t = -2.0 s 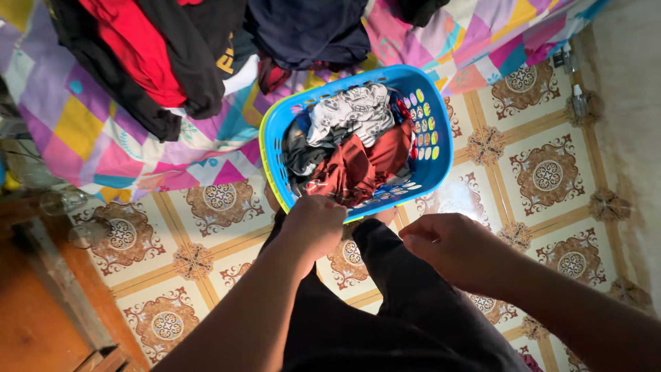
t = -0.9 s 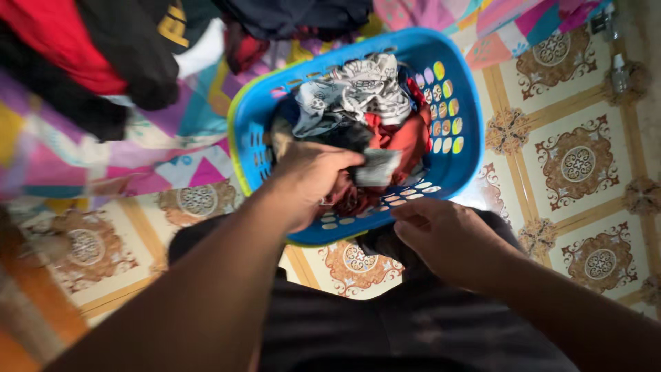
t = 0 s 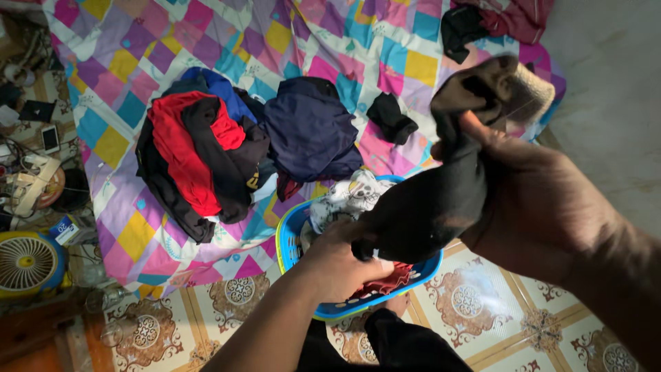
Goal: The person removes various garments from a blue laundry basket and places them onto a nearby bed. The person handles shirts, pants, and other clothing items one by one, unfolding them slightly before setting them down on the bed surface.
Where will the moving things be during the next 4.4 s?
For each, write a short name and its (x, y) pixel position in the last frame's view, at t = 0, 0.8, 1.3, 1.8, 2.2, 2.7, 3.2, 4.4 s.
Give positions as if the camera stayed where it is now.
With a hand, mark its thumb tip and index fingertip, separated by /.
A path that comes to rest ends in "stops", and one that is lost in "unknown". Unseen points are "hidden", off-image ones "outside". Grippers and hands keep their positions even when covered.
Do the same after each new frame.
black shorts: (434, 196) (427, 192) (429, 178) (499, 172) (500, 127) (442, 146) (421, 203) (372, 207)
left hand: (390, 264)/(387, 230) (369, 183)/(384, 163) (353, 140)/(375, 138) (433, 48)/(489, 72) (426, 243)/(435, 231) (325, 126)/(363, 116) (416, 183)/(420, 169) (319, 219)/(333, 185)
right hand: (483, 121)/(451, 129) (453, 174)/(408, 171) (506, 145)/(477, 142) (454, 203)/(427, 201) outside/(523, 53) (584, 103)/(513, 119) (476, 172)/(442, 175) (403, 173)/(389, 178)

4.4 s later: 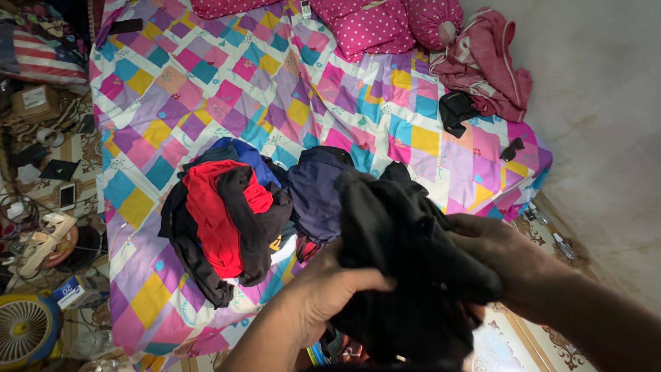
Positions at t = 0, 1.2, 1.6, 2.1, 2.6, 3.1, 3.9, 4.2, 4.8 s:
black shorts: (408, 263) (365, 181) stops
white skull-print shorts: (390, 275) (390, 275) (390, 275) (390, 275) (390, 275) (430, 281) (471, 275) (487, 267) (511, 283)
left hand: (390, 281)/(385, 248) (368, 277)/(365, 284) (391, 307)/(390, 317) (401, 297)/(390, 306) (383, 267)/(373, 268) (437, 268)/(433, 279) (395, 244)/(390, 239) (476, 242)/(478, 230) (438, 236)/(440, 260)
right hand: (442, 236)/(425, 238) (452, 303)/(441, 318) (451, 331)/(440, 340) (434, 324)/(435, 341) (417, 311)/(415, 311) (421, 329)/(428, 276) (524, 232)/(490, 244) (504, 257)/(468, 279) (546, 221)/(506, 226)

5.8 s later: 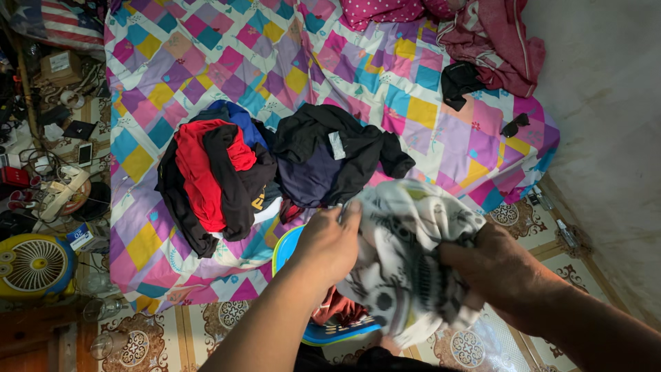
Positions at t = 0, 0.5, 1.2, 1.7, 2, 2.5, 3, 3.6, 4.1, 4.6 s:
white skull-print shorts: (408, 258) (418, 241) (395, 234) (349, 250) (330, 167) (319, 164) stops
rust-red garment with blue trim: (339, 308) (339, 308) (339, 308) (339, 308) (339, 308) (339, 308) (339, 308) (339, 308) (366, 238) (343, 237)
left hand: (359, 205)/(356, 213) (394, 270)/(383, 220) (385, 245)/(354, 207) (325, 239)/(330, 210) (309, 166)/(285, 145) (318, 242)/(321, 247) (343, 295)/(344, 305) (356, 280)/(346, 292) (359, 265)/(354, 271) (355, 245)/(377, 249)
right hand: (442, 256)/(435, 261) (445, 244)/(435, 240) (394, 266)/(375, 210) (405, 223)/(391, 236) (395, 232)/(389, 251) (392, 266)/(389, 289) (394, 304)/(393, 320) (379, 302)/(384, 318) (384, 293)/(386, 297) (386, 308)/(378, 294)

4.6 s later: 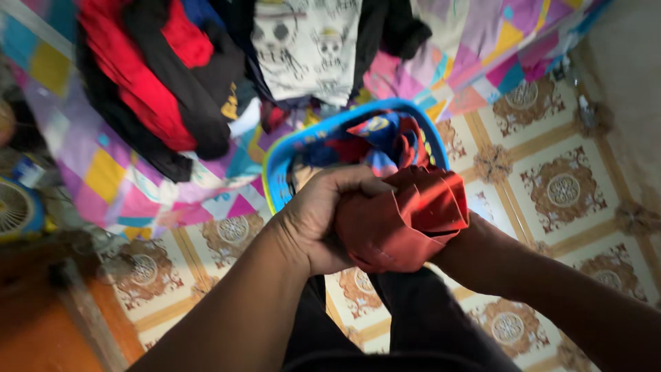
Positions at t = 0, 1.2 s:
left hand: (381, 178)/(413, 181) (391, 146)/(388, 170)
right hand: (414, 246)/(401, 229) (526, 163)/(460, 166)

